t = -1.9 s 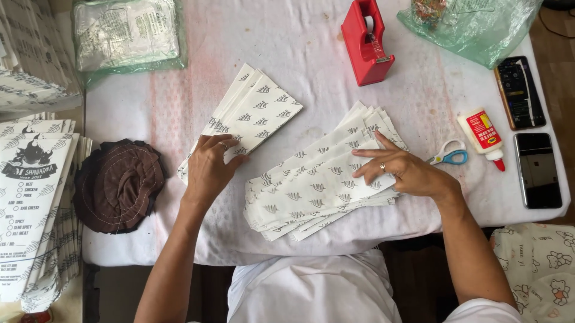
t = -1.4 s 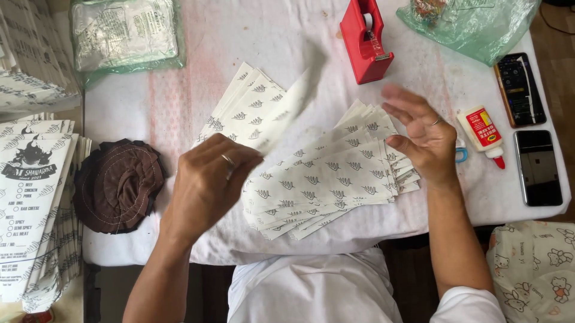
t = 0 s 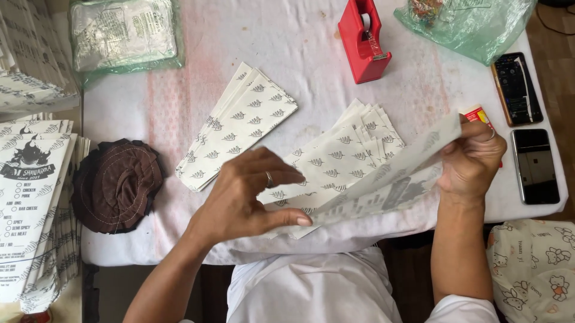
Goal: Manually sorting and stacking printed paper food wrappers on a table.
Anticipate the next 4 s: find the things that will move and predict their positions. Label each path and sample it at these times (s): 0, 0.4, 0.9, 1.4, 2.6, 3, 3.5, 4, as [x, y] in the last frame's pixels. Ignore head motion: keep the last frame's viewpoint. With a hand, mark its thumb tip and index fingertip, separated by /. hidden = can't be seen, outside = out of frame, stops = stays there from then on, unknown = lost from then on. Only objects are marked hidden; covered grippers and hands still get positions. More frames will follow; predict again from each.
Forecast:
printed paper wrapper: [377, 184] [355, 180] [415, 172] [341, 181] hidden hidden hidden hidden
printed paper wrapper: [241, 128] [241, 128] [241, 128] [241, 128] [336, 174] [404, 148] [346, 197] [338, 180]
left hand: [308, 226]/[305, 182] [299, 199]/[291, 195] [282, 186]/[268, 189] [267, 193]/[260, 172] [278, 200]/[258, 192] [281, 180]/[282, 177] [291, 198]/[288, 182] [302, 205]/[272, 202]
right hand: [439, 140]/[450, 135] [418, 165]/[438, 125] [473, 175]/[483, 158] [411, 151]/[418, 151] [378, 165]/[413, 136] [502, 143]/[518, 140] [398, 155]/[402, 147] [393, 169]/[408, 141]

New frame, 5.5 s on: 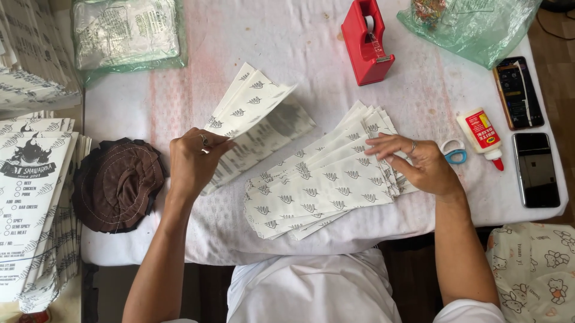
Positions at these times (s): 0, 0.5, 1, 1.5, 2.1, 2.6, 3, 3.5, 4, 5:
printed paper wrapper: [256, 126] [312, 186] [321, 186] [398, 172] [350, 199] [330, 202] hidden hidden hidden hidden
printed paper wrapper: hidden [242, 128] [242, 128] [242, 128] [267, 123] [325, 179] [220, 168] [212, 173] hidden hidden
printed paper wrapper: hidden hidden hidden hidden hidden hidden [339, 173] [339, 185] [322, 190] hidden
left hand: [229, 145]/[227, 142] [264, 169]/[267, 174] [283, 183]/[274, 185] [284, 185]/[281, 187] [230, 169]/[212, 174] [274, 204]/[252, 200] [160, 170]/[159, 163] [162, 144]/[170, 150] unknown
right hand: [386, 159]/[377, 163] [372, 148]/[381, 136] [371, 159]/[379, 144] [477, 150]/[492, 143] [413, 153]/[417, 154] [396, 164]/[411, 131] [403, 155]/[410, 149] [389, 156]/[378, 164] [390, 155]/[377, 165] [340, 189]/[338, 178]

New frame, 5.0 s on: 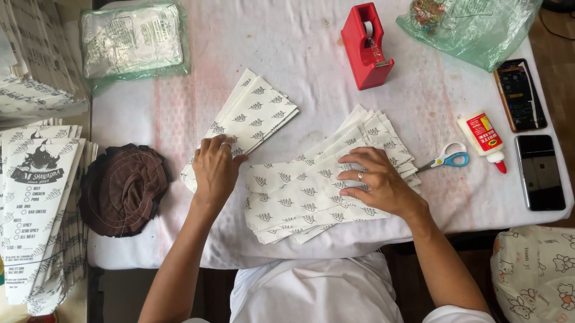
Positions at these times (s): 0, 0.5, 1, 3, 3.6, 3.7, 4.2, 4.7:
printed paper wrapper: [247, 121] [276, 97] [335, 152] [429, 191] [323, 179] [314, 182] stops
left hand: [246, 155]/[231, 145] [246, 141]/[244, 144] [291, 188]/[272, 180] [315, 223]/[300, 214] [240, 162]/[231, 149] [239, 160]/[231, 148] [233, 164]/[229, 150] [220, 151]/[218, 150]
right hand: [341, 192]/[338, 181] [362, 163]/[361, 142] [443, 159]/[395, 131] outside [385, 187]/[388, 190] [380, 206]/[379, 210] [372, 208]/[370, 204] [378, 200]/[374, 196]

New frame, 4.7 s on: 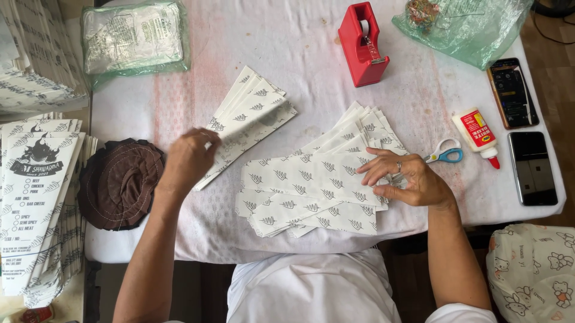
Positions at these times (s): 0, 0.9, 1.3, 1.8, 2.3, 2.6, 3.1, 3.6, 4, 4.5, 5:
printed paper wrapper: [247, 124] [322, 171] [338, 180] [341, 184] [352, 186] [401, 159] [316, 197] [315, 196] [315, 196] [315, 196] hidden
printed paper wrapper: hidden [239, 124] [239, 124] [239, 124] [239, 124] [239, 124] [239, 124] [243, 115] [247, 116] [263, 108] [338, 173]
left hand: [219, 146]/[217, 145] [281, 194]/[268, 184] [286, 185]/[270, 184] [254, 180]/[272, 169] [268, 175]/[269, 164] [259, 212]/[274, 194] [232, 152]/[227, 139] [243, 154]/[233, 146] [231, 158]/[230, 151] [221, 133]/[223, 136] [286, 196]/[266, 187]
right hand: [374, 191]/[371, 188] [376, 154]/[408, 127] [413, 172]/[416, 165] [431, 158]/[448, 151] [440, 151]/[449, 153] [547, 124]/[546, 124] [362, 217]/[361, 206] [362, 205]/[360, 193] [366, 198]/[362, 189] [370, 174]/[366, 165] [374, 159]/[392, 131]

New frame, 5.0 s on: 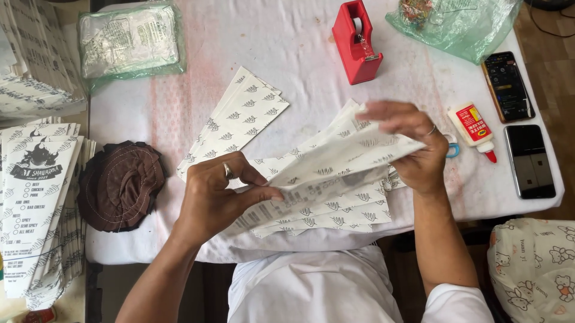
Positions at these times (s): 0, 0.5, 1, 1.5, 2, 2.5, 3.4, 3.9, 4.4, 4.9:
printed paper wrapper: [328, 170] [408, 164] [354, 171] [451, 165] [312, 183] [312, 183] hidden hidden hidden hidden
printed paper wrapper: [235, 121] [235, 121] [235, 121] [235, 121] [242, 114] [240, 117] [331, 174] [349, 193] [422, 160] [323, 189]
left hand: [280, 195]/[260, 186] [292, 189]/[289, 190] [287, 207]/[284, 168] [275, 195]/[277, 195] [236, 157]/[223, 139] [213, 141]/[213, 142] [277, 181]/[263, 185] [251, 150]/[263, 151] [255, 188]/[275, 182] [236, 155]/[226, 139]
right hand: [368, 156]/[384, 128] [519, 122]/[529, 127] [425, 137]/[432, 142] [574, 129]/[548, 135] [374, 188]/[359, 178] [386, 176]/[367, 169] [395, 169]/[403, 151] [432, 151]/[441, 138] [555, 137]/[536, 137] [368, 198]/[367, 183]

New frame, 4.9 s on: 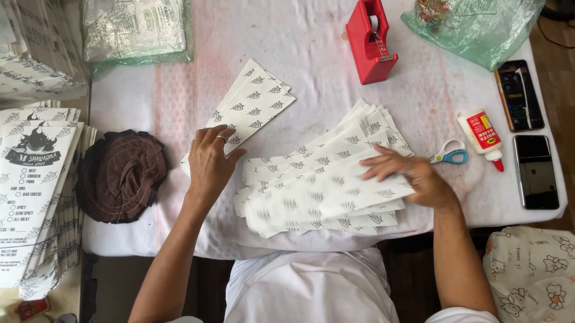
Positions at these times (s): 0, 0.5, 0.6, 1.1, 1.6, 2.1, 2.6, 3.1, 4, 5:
printed paper wrapper: [332, 190] [326, 200] [326, 200] hidden hidden hidden hidden hidden hidden hidden
printed paper wrapper: [247, 108] [252, 105] [262, 99] [334, 179] [406, 200] [348, 206] [380, 187] [366, 199] [323, 196] hidden
printed paper wrapper: hidden hidden hidden [239, 116] [239, 116] [239, 116] [239, 116] [239, 116] [252, 99] [392, 188]
left hand: [241, 150]/[232, 133] [215, 128]/[219, 132] [225, 130]/[229, 133] [282, 182]/[271, 179] [280, 177]/[272, 174] [267, 179]/[288, 186] [276, 191]/[273, 191] [256, 160]/[256, 161] [223, 122]/[227, 124] [290, 206]/[283, 210]
right hand: [377, 201]/[377, 186] [386, 193]/[375, 173] [386, 173]/[378, 161] [388, 163]/[409, 150] [520, 164]/[486, 164] [418, 160]/[428, 150] [475, 162]/[484, 150] [422, 161]/[430, 152] [391, 171]/[381, 168] [484, 147]/[514, 130]

